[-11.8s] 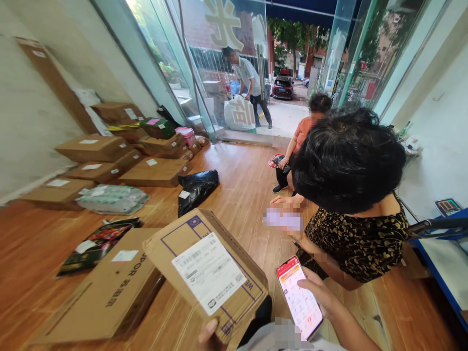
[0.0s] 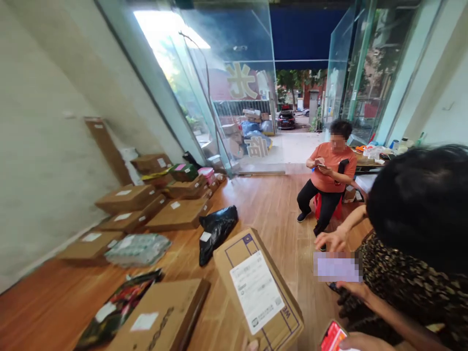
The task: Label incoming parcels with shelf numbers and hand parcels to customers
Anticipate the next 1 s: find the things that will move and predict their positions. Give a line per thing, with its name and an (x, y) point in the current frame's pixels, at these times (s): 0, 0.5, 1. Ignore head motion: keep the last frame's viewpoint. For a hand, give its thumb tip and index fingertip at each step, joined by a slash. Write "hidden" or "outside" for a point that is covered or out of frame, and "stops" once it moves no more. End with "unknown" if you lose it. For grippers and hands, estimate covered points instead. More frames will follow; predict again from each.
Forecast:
cardboard parcel with shipping label: hidden (272, 206) (306, 178)
smartphone with red and white screen: (342, 306) (293, 257) (314, 217)

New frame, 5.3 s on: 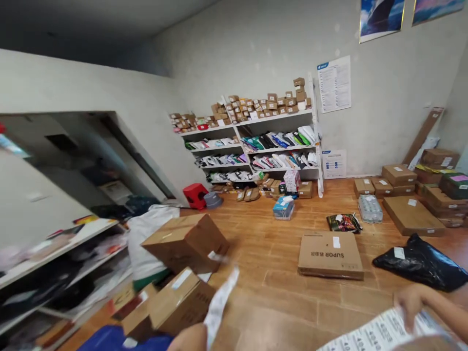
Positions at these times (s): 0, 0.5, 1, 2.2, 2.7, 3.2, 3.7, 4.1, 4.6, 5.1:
strip of numbered labels: (369, 333) (281, 198) (251, 175) (259, 153) (270, 140) (279, 129) (286, 121) (289, 120) (290, 116) (287, 116)
number label 4028: hidden hidden hidden hidden hidden (290, 116) (292, 106) stops
number label 4029: hidden (294, 189) (274, 161) hidden hidden (279, 129) (288, 114) (291, 111) (287, 101) (290, 96)
number label 4030: hidden hidden (271, 164) hidden hidden (279, 131) (287, 117) (290, 114) (288, 104) (287, 104)
number label 4031: hidden hidden (266, 167) hidden hidden hidden (286, 118) (288, 115) (287, 108) (286, 108)
right hand: (415, 347)/(407, 331) (293, 188)/(295, 190) (271, 161)/(273, 162) (258, 153)/(257, 152) (264, 150)/(264, 149) (290, 115)/(289, 117) (289, 111)/(289, 110) (289, 110)/(290, 109) (288, 100)/(287, 100) (289, 97)/(289, 94)

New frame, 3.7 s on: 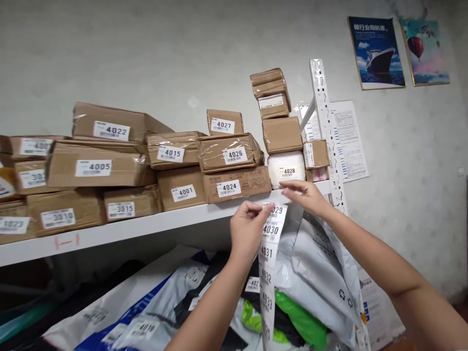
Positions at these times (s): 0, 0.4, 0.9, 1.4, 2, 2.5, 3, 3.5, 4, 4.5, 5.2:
strip of numbered labels: (268, 273) (285, 257) (286, 221) (268, 226) (288, 206) (268, 213) (273, 216) (269, 210) (283, 189) (271, 198) (293, 270)
number label 4029: (275, 211) (291, 192) (268, 149) (281, 130) hidden hidden (282, 130) stops
number label 4030: (271, 231) (289, 209) (273, 162) (271, 162) (261, 135) (263, 132) (273, 103) stops
number label 4031: (267, 253) (286, 227) (276, 177) (272, 178) (269, 163) (265, 147) (280, 151) (262, 140) (247, 118) (256, 101) (267, 83)
left hand: (277, 204)/(264, 212) (289, 191)/(283, 185) (273, 156)/(273, 160) (274, 165)/(275, 170) (269, 139)/(268, 144) (262, 142)/(259, 164) (278, 143)/(276, 153) (261, 138)/(266, 148) (254, 124)/(259, 135) (268, 147)/(259, 167) (282, 207)/(290, 208)
right hand: (279, 194)/(277, 188) (282, 191)/(286, 186) (269, 144)/(267, 145) (276, 131)/(279, 118) (264, 126)/(265, 126) (253, 121)/(263, 125) (272, 98)/(273, 92) (257, 144)/(271, 141) (247, 108)/(254, 109) unknown

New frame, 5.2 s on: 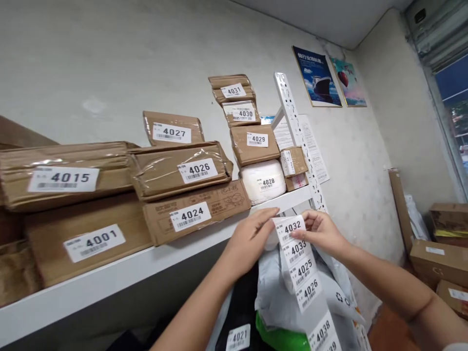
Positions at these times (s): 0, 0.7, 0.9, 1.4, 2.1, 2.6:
strip of numbered labels: (309, 285) (317, 283) (320, 276) (306, 255) (320, 245) (327, 253)
left hand: (280, 218)/(285, 218) (305, 211)/(297, 225) (309, 213)/(306, 214) (295, 181)/(289, 199) (303, 183)/(301, 187) (301, 186)/(297, 199)
right hand: (288, 239)/(296, 229) (306, 218)/(303, 211) (310, 213)/(306, 210) (296, 187)/(298, 183) (303, 185)/(303, 182) (302, 183)/(303, 182)

